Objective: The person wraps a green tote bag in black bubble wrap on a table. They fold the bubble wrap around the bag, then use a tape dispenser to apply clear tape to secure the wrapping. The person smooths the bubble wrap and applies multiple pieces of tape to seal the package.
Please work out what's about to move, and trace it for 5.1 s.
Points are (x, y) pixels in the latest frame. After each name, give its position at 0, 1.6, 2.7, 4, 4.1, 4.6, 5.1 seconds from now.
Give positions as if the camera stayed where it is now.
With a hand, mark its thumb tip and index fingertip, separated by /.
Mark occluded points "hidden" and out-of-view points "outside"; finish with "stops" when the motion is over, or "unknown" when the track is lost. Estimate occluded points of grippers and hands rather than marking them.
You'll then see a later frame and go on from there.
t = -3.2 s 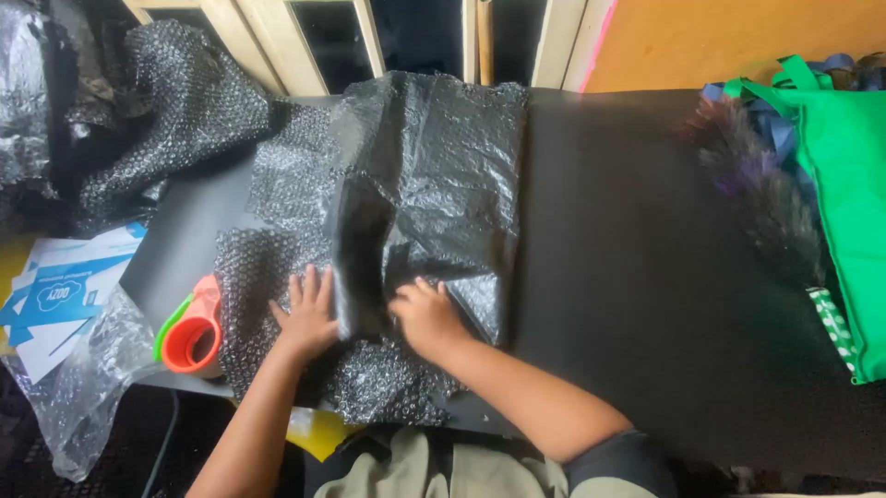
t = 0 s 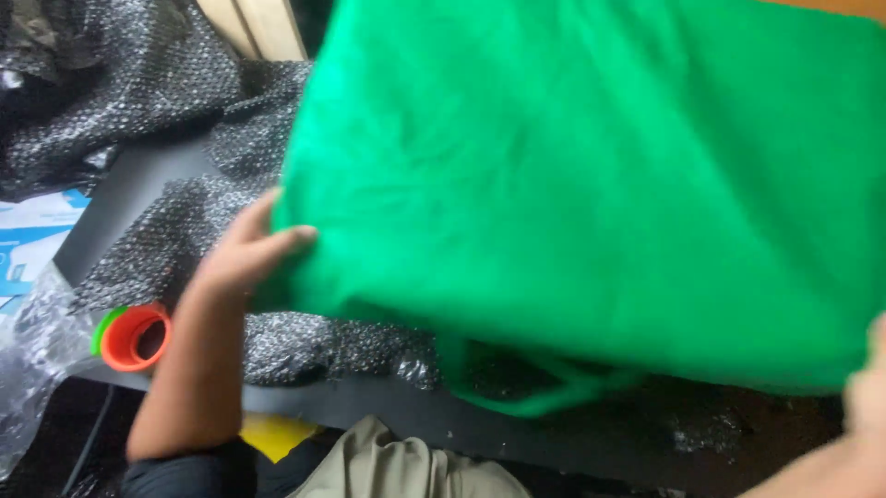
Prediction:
green tote bag: (588, 187) (449, 224) (459, 232) (461, 230) (459, 230) (477, 238) (486, 242)
black bubble wrap sheet: (228, 194) hidden (771, 287) (197, 233) (194, 232) (264, 246) (243, 240)
left hand: (322, 241)/(321, 194) (259, 255)/(259, 230) (246, 267)/(238, 238) (111, 273)/(104, 266) (119, 273)/(113, 264) (273, 337)/(273, 331) (266, 333)/(274, 331)

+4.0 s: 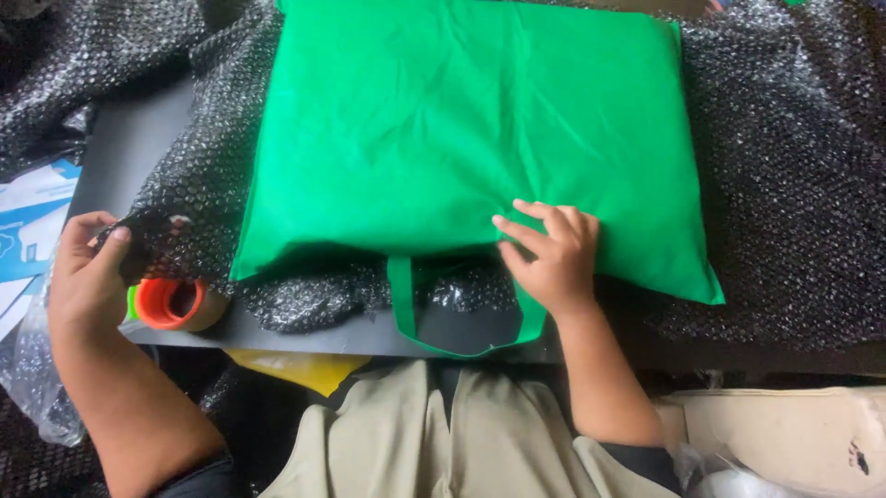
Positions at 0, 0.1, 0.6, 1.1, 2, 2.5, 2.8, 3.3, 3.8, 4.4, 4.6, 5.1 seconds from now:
green tote bag: (478, 138) (475, 138) (497, 144) (511, 149) stops
black bubble wrap sheet: (201, 180) (198, 177) (276, 174) (253, 170) (269, 185) (304, 219) (301, 211) (312, 178) (314, 151) (316, 179) (319, 193) (347, 177)
left hand: (124, 231)/(116, 224) (133, 228)/(124, 220) (305, 268)/(305, 261) (297, 266)/(305, 262) (349, 275)/(318, 235) (272, 140)/(269, 131) (273, 47)/(262, 25) outside outside (293, 129)/(291, 65) (323, 139)/(324, 86) (355, 112)/(340, 94)
right hand: (508, 233)/(495, 225) (502, 238)/(496, 230) (506, 256)/(505, 241) (379, 284)/(338, 227) (306, 225)/(290, 203) (330, 239)/(332, 222) (330, 239)/(319, 214) (337, 240)/(326, 214) (349, 253)/(338, 226) (347, 198)/(354, 168) (358, 190)/(360, 164) (381, 259)/(361, 226)

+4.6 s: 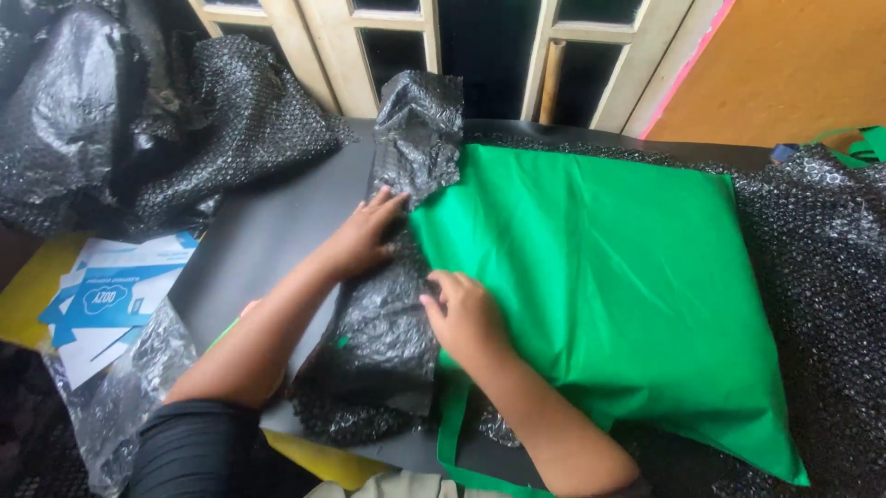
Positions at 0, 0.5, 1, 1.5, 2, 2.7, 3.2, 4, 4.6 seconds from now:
green tote bag: (574, 284) (574, 284) (574, 284) (580, 272) (567, 265) (552, 268) (540, 259) (549, 266) (563, 261)
black bubble wrap sheet: (388, 297) (414, 287) (406, 314) (406, 320) (389, 326) (369, 300) (354, 300) (496, 398) (524, 383)
left hand: (399, 249)/(409, 206) (430, 228)/(421, 212) (456, 276)/(420, 219) (452, 313)/(423, 232) (431, 318)/(414, 239) (366, 370)/(320, 317) (349, 379)/(313, 333) (509, 453)/(516, 434) (539, 426)/(546, 425)
right hand: (423, 303)/(429, 279) (434, 373)/(421, 338) (505, 380)/(502, 365) (568, 362)/(542, 342) (587, 338)/(554, 315) (500, 364)/(477, 328) (506, 309)/(479, 294) (654, 388)/(665, 386) (746, 359)/(743, 341)

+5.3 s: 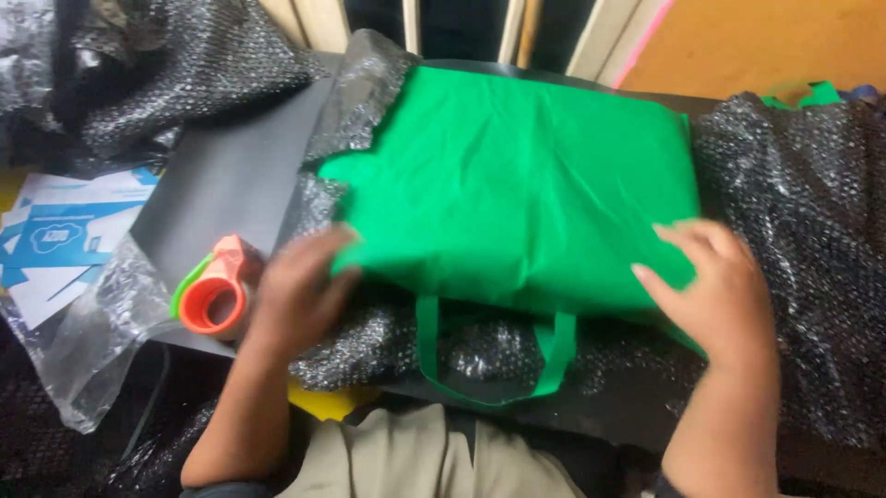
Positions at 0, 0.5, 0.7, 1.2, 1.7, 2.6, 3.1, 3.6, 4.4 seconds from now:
green tote bag: (515, 194) (510, 407) stops
black bubble wrap sheet: (318, 208) (338, 200) (348, 207) (374, 216) (382, 230) (809, 249) (828, 198) (566, 218) (549, 236)
left hand: (363, 275)/(361, 245) (346, 260)/(347, 234) (369, 258)/(376, 242) (362, 317)/(393, 255) (401, 211)/(402, 163) (404, 194)/(413, 167) (408, 194)/(423, 174) (407, 175)/(409, 144) (406, 184)/(421, 158)
right hand: (636, 272)/(650, 234) (362, 151)/(356, 146) (399, 148)/(398, 153) (425, 173)/(419, 172) (407, 180)/(422, 175) outside (614, 203)/(613, 188) (426, 320)/(417, 313) (486, 206)/(490, 149)

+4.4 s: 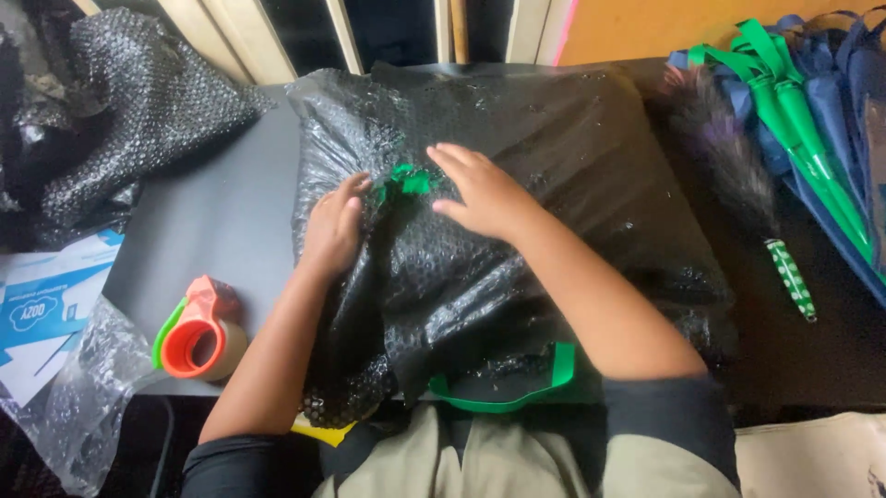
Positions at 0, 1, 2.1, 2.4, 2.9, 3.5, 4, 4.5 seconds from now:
black bubble wrap sheet: (505, 228) (486, 223) (495, 221) (491, 222) (495, 222) (496, 227) (491, 225) (488, 233)
left hand: (357, 205)/(369, 178) (358, 214)/(346, 158) (357, 213)/(367, 175) (346, 206)/(350, 180) (375, 215)/(367, 181) (378, 218)/(374, 187) stops
right hand: (438, 211)/(430, 157) (392, 214)/(393, 197) (386, 205)/(376, 192) (374, 207)/(361, 183) (376, 203)/(374, 185) (460, 347)/(455, 335) (455, 365)/(456, 361) (595, 343)/(605, 329)

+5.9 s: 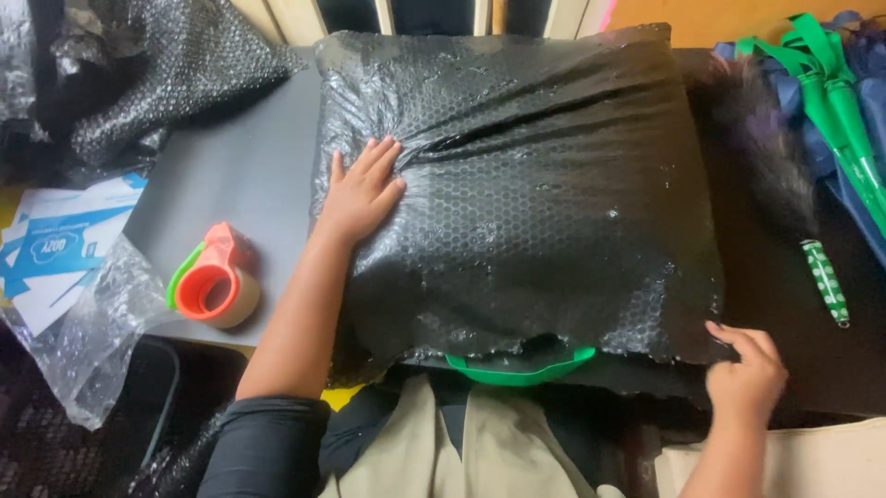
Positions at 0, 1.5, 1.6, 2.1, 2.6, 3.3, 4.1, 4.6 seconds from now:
orange and green tape dispenser: (213, 281) (213, 281) (213, 281) (221, 265) (226, 262) (372, 262) (350, 280) (342, 316)
left hand: (403, 179)/(399, 144) (367, 156)/(362, 121) (299, 125)/(297, 94) (263, 293)/(188, 247) (287, 309)/(189, 246) (397, 316)/(335, 235) (371, 320)/(367, 316) (370, 362)/(332, 351)
right hand: (735, 370)/(710, 325) (406, 177)/(403, 152) (407, 177)/(405, 152) (409, 179)/(407, 153) (411, 181)/(405, 138) (380, 230)/(381, 186) (366, 238)/(371, 235) (371, 285)/(392, 277)

